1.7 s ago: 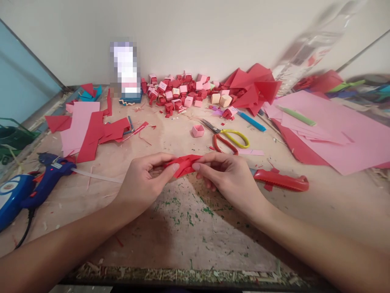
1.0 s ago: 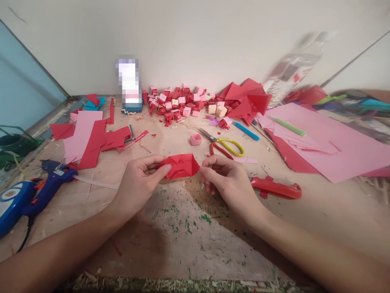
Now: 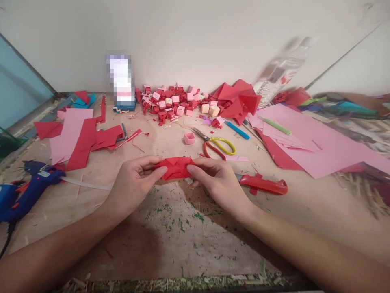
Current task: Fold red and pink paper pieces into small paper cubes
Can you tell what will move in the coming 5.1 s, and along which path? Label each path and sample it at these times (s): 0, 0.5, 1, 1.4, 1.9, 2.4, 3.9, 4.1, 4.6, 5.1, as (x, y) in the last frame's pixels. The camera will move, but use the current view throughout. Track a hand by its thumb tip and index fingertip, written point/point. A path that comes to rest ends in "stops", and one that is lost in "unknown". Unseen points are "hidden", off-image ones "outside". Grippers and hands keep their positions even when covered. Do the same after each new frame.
folded red paper piece: (177, 168) (175, 166) (175, 164) (176, 178) (173, 180) (176, 184) (174, 181) (173, 179) (175, 183) (175, 177)
left hand: (169, 167)/(169, 166) (168, 163)/(165, 163) (166, 160)/(163, 161) (172, 171)/(173, 170) (173, 173)/(174, 173) (174, 177)/(176, 180) (169, 172)/(170, 170) (168, 169)/(168, 169) (171, 172)/(171, 170) (171, 172)/(170, 166)
right hand: (185, 166)/(182, 173) (185, 164)/(189, 167) (186, 161)/(183, 160) (180, 175)/(173, 174) (176, 179)/(171, 181) (178, 177)/(175, 184) (178, 175)/(175, 173) (178, 175)/(175, 173) (179, 174)/(177, 183) (177, 172)/(179, 181)

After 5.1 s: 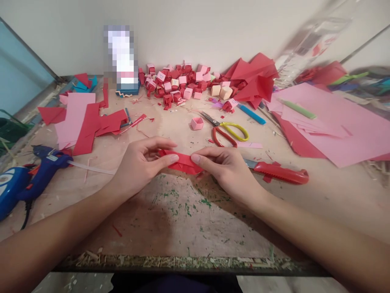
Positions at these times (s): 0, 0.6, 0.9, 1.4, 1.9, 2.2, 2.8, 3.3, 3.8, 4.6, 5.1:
folded red paper piece: (184, 163) (185, 159) (189, 158) (189, 176) (187, 170) (184, 168) (185, 164) (183, 165) (184, 166) (184, 158) (183, 159)
left hand: (180, 157)/(179, 151) (173, 155)/(174, 156) (181, 165)/(177, 167) (183, 164)/(181, 159) (184, 164)/(183, 160) (181, 163)/(183, 162) (182, 162)/(182, 157) (180, 157)/(178, 161) (180, 155)/(176, 160) (182, 157)/(177, 163) (180, 156)/(175, 160)
right hand: (187, 157)/(188, 166) (182, 168)/(182, 165) (190, 159)/(192, 159) (192, 167)/(183, 171) (186, 164)/(183, 167) (186, 164)/(179, 162) (185, 162)/(180, 164) (186, 161)/(184, 168) (187, 161)/(186, 172) (196, 160)/(190, 160) (192, 161)/(187, 161)

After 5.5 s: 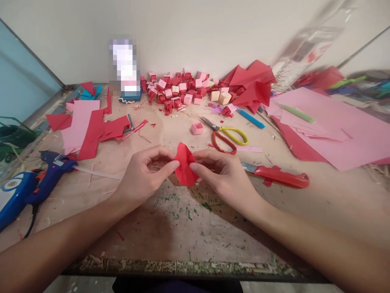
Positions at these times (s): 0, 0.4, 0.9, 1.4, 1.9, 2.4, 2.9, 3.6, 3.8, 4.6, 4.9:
folded red paper piece: (185, 165) (186, 164) (185, 169) (186, 171) (193, 186) (197, 177) (196, 181) (193, 173) (191, 173) (193, 178) (193, 183)
left hand: (179, 163)/(177, 164) (180, 163)/(177, 163) (179, 164)/(175, 166) (181, 167)/(184, 168) (188, 168)/(182, 170) (190, 169)/(190, 167) (188, 169)/(186, 171) (185, 163)/(183, 165) (185, 163)/(181, 165) (185, 168)/(187, 169) (186, 173)/(189, 173)
right hand: (190, 165)/(186, 163) (191, 163)/(191, 167) (190, 164)/(189, 171) (189, 168)/(182, 171) (184, 169)/(183, 176) (187, 159)/(188, 168) (187, 168)/(187, 173) (194, 161)/(196, 165) (192, 164)/(192, 168) (188, 169)/(193, 165) (190, 168)/(188, 168)

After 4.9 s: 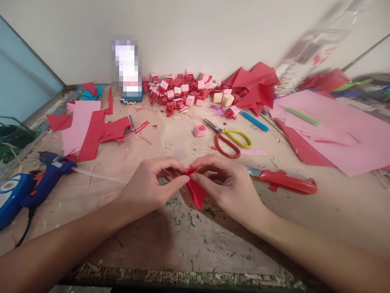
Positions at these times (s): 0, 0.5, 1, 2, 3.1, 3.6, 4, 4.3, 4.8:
folded red paper piece: (196, 188) (194, 191) (192, 187) (195, 187) (193, 197) (188, 200) (188, 189) (193, 191) (190, 188)
left hand: (188, 177)/(191, 178) (184, 179)/(187, 185) (183, 176)/(185, 182) (186, 176)/(189, 179) (183, 182)/(187, 188) (181, 183)/(186, 191) (183, 175)/(186, 182) (183, 178)/(186, 183) (179, 176)/(184, 182)
right hand: (192, 172)/(191, 172) (191, 177)/(185, 178) (190, 177)/(181, 177) (189, 175)/(185, 178) (186, 183)/(183, 187) (185, 181)/(182, 190) (185, 180)/(181, 181) (187, 177)/(181, 182) (188, 171)/(186, 176)

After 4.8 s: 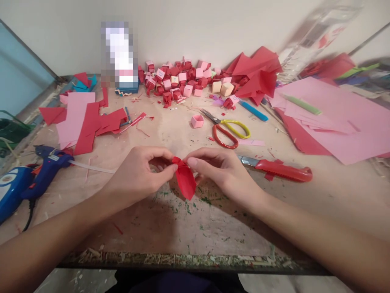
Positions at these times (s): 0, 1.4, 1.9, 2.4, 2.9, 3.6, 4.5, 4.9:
folded red paper piece: (186, 177) (189, 168) (189, 170) (187, 168) (190, 168) (190, 169) (186, 172) (187, 174)
left hand: (175, 167)/(180, 172) (176, 164)/(180, 165) (177, 164)/(181, 165) (175, 159)/(178, 162) (178, 163)/(181, 166) (177, 164)/(182, 166) (175, 159)/(178, 161) (176, 162)/(182, 163)
right hand: (184, 161)/(182, 166) (185, 163)/(185, 166) (186, 165)/(182, 172) (187, 162)/(183, 173) (192, 167)/(184, 173) (190, 167)/(183, 174) (188, 157)/(186, 158) (190, 156)/(187, 157)

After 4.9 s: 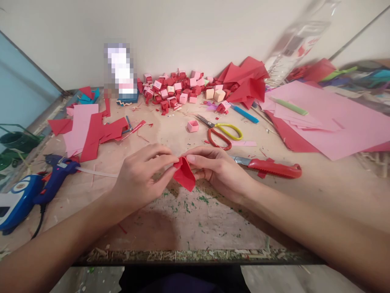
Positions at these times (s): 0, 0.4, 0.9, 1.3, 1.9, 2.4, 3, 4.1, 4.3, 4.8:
folded red paper piece: (184, 173) (181, 173) (177, 177) (178, 177) (173, 178) (174, 166) (179, 162) (183, 155) stops
left hand: (174, 163)/(179, 164) (174, 162)/(180, 166) (174, 160)/(179, 164) (174, 161)/(181, 162) (171, 160)/(177, 166) (169, 157)/(172, 155) (172, 161)/(174, 167) (178, 163)/(174, 165) (181, 167)/(177, 169) (181, 167)/(179, 167)
right hand: (185, 157)/(183, 158) (183, 158)/(181, 158) (181, 162)/(179, 157) (178, 162)/(177, 158) (175, 167)/(169, 156) (174, 176)/(173, 154) (179, 160)/(182, 157) (183, 162)/(176, 159) (182, 162)/(179, 163) (183, 161)/(182, 161)

